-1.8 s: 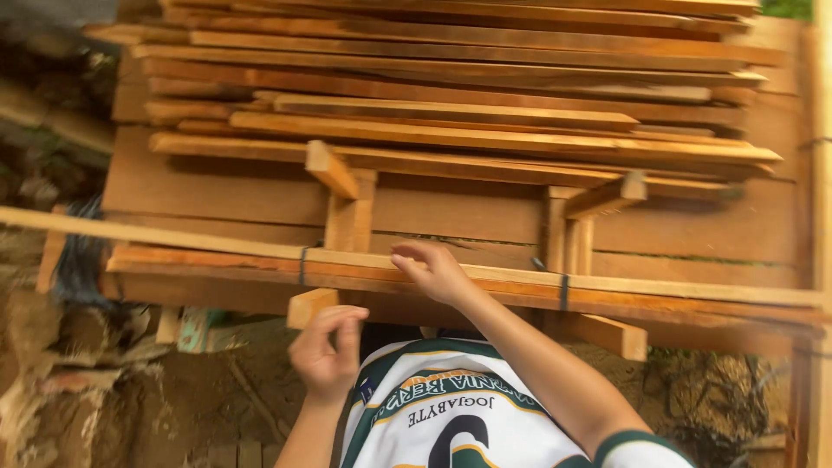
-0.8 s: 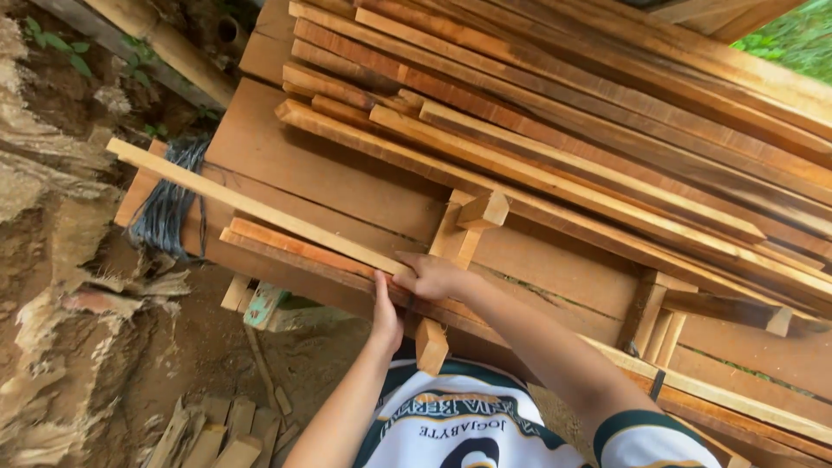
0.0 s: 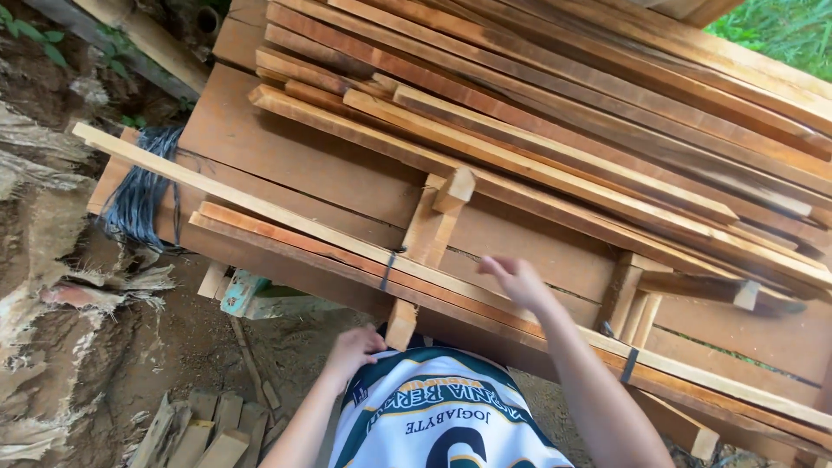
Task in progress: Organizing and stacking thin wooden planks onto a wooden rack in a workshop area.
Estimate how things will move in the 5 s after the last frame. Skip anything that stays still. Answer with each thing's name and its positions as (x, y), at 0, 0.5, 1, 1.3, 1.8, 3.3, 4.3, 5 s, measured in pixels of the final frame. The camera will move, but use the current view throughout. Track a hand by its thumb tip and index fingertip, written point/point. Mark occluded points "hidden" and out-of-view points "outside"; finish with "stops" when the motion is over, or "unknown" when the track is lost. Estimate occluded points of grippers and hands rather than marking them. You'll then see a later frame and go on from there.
tied bundle of wooden planks: (487, 312) (487, 322) (477, 303) (470, 310) (481, 328) (483, 320) (475, 322) (466, 321)
left hand: (368, 324)/(379, 337) (472, 293)/(458, 312) (461, 294)/(450, 296) (453, 308)/(449, 309) (506, 372)/(495, 354) (508, 365)/(533, 309) (475, 349)/(496, 295) (471, 353)/(494, 299)
right hand: (483, 261)/(478, 271) (508, 308)/(528, 320) (516, 300)/(532, 308) (515, 310)/(530, 314) (540, 354)/(533, 363) (550, 373)/(545, 393) (521, 320)/(532, 327) (506, 325)/(523, 327)

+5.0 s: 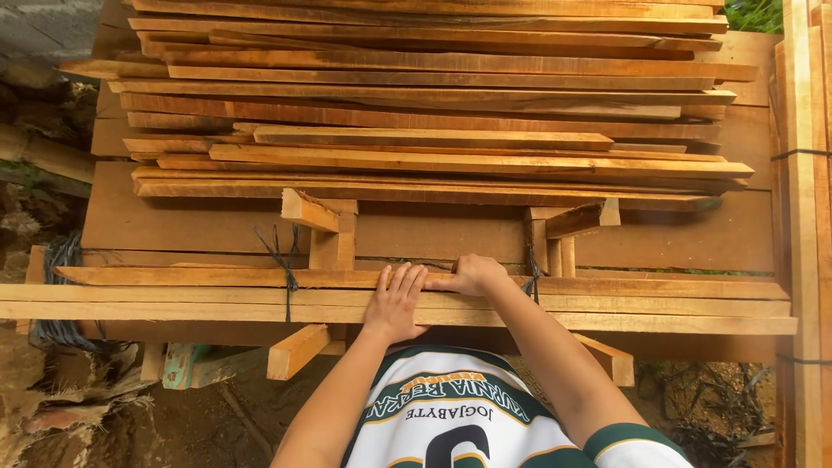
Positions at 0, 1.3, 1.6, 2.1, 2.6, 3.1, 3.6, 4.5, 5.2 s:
tied bundle of wooden planks: (403, 299) (399, 306) (401, 304) (434, 311) (548, 390) (715, 398) (729, 286) (702, 215) (742, 194)
left hand: (425, 329)/(424, 270) (346, 306)/(369, 300) (348, 304)/(366, 297) (349, 343)/(385, 323) (472, 394)/(499, 383) (743, 387)/(701, 363) outside/(741, 237) (716, 166)/(674, 171) (773, 218)/(710, 218)
right hand: (429, 287)/(459, 285) (444, 286)/(462, 284) (446, 289)/(467, 282) (526, 315)/(546, 274) outside/(706, 467) outside (755, 348)/(708, 360) (736, 255)/(687, 284) (667, 286)/(721, 272)

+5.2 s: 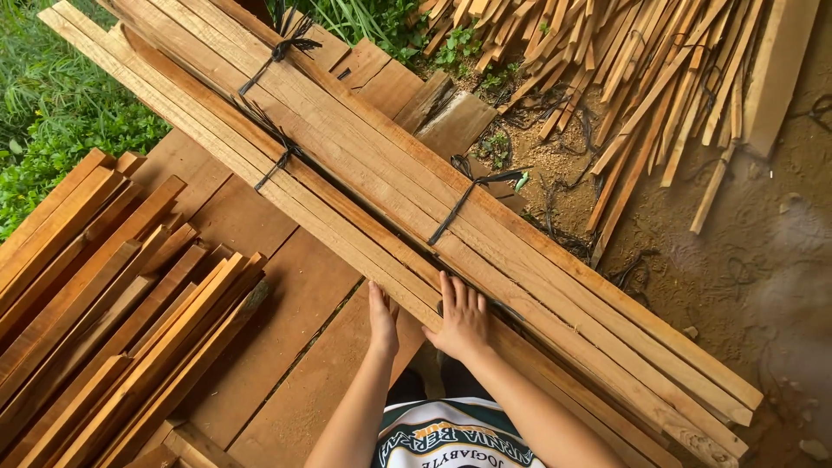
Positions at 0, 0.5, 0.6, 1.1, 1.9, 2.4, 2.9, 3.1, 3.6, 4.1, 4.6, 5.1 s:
tied bundle of wooden planks: (364, 244) (365, 246) (364, 247) (364, 245) (361, 238) (376, 237) (372, 239) (372, 230) (416, 210) stops
left hand: (371, 276)/(373, 279) (384, 270)/(378, 282) (383, 271)/(374, 282) (376, 261)/(356, 264) (360, 249)/(342, 256) (383, 248)/(362, 250) (380, 259)/(365, 267) (381, 265)/(369, 266) (390, 299)/(376, 286) (336, 395)/(324, 379) outside outside
right hand: (427, 330)/(443, 272) (425, 334)/(438, 280) (422, 334)/(441, 279) (424, 331)/(445, 277) (423, 327)/(435, 280) (430, 326)/(448, 281) (430, 319)/(454, 271) (437, 312)/(451, 272) (436, 320)/(443, 281) (382, 403)/(378, 365) outside outside

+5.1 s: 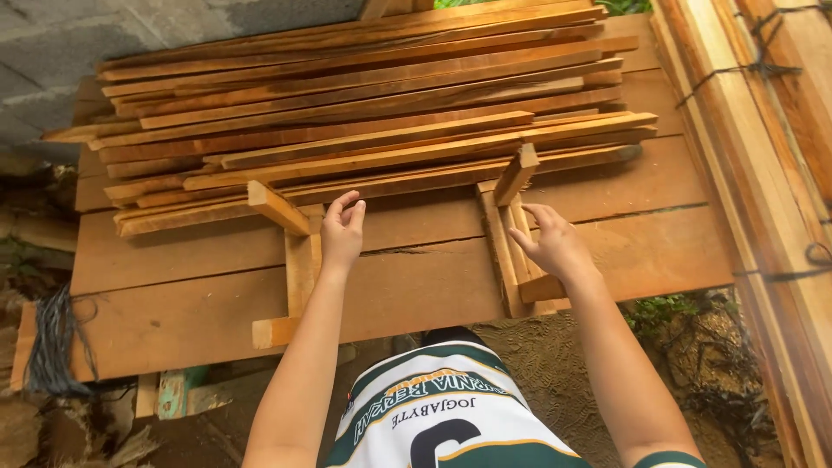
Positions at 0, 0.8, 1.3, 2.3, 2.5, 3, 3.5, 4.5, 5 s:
light orange wooden plank: (422, 151) (422, 151) (422, 151) (427, 149) (428, 155) (408, 134) (391, 184) (410, 223) (413, 244)
left hand: (361, 205)/(357, 195) (368, 202)/(365, 195) (378, 173)/(361, 162) (369, 173)/(370, 158) (369, 176)/(365, 160) (358, 153)/(343, 131) (369, 197)/(364, 181) (385, 239)/(381, 222) (390, 257)/(383, 247)
right hand: (514, 232)/(524, 207) (441, 212)/(448, 192) (425, 174)/(447, 151) (448, 162)/(453, 145) (449, 159)/(449, 148) (445, 143)/(441, 118) (440, 195)/(439, 173) (436, 231)/(435, 213) (431, 245)/(437, 236)

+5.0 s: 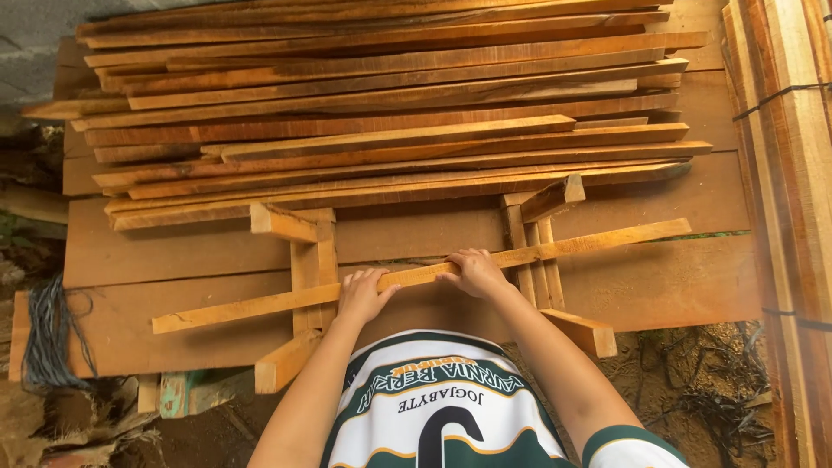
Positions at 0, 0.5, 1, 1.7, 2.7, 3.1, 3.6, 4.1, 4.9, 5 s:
light orange wooden plank: (422, 274) (426, 308) (429, 311) (420, 316) (425, 316) (421, 318) (431, 321) stops
brown wooden plank with dark tip: (403, 192) (403, 192) (403, 192) (403, 192) (403, 192) (403, 192) (403, 192) (405, 190) (424, 225) (420, 243)
left hand: (396, 286)/(387, 272) (394, 324)/(385, 307) (396, 324)/(387, 306) (390, 331)/(381, 313) (396, 324)/(388, 315) (392, 310)/(383, 317) (377, 219)/(365, 198) (360, 209)/(355, 189) (368, 253)/(364, 221) (370, 270)/(367, 240)
right hand: (443, 276)/(448, 264) (450, 313)/(470, 300) (452, 316)/(473, 306) (449, 323)/(468, 309) (451, 321)/(463, 310) (449, 311)/(458, 312) (442, 199)/(449, 179) (449, 196)/(440, 172) (509, 234)/(498, 201) (504, 251)/(494, 223)

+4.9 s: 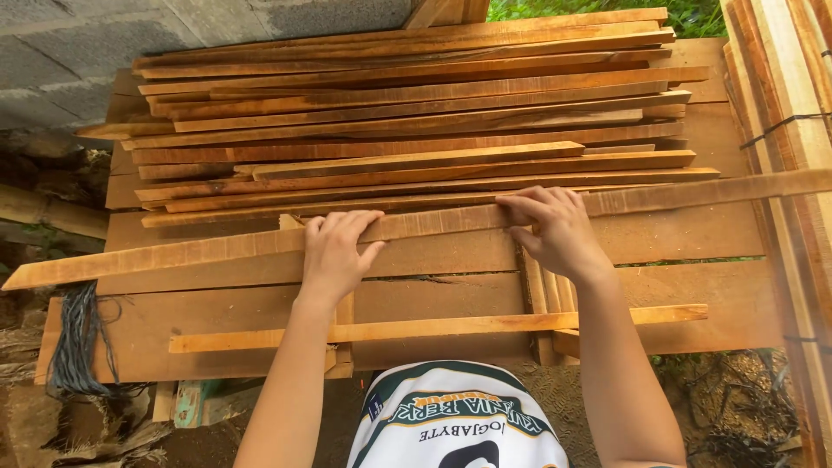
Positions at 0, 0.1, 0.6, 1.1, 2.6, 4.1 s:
brown wooden plank with dark tip: (435, 222) (431, 238) (429, 247) (424, 257) (431, 305) (432, 308)
left hand: (383, 246)/(381, 216) (385, 262)/(383, 234) (398, 261)/(398, 238) (394, 268)/(393, 249) (406, 325)/(390, 300) (408, 326)/(392, 304)
right hand: (514, 234)/(504, 202) (508, 249)/(500, 223) (466, 255)/(464, 230) (446, 259)/(448, 243) (442, 312)/(451, 298) (436, 314)/(459, 307)

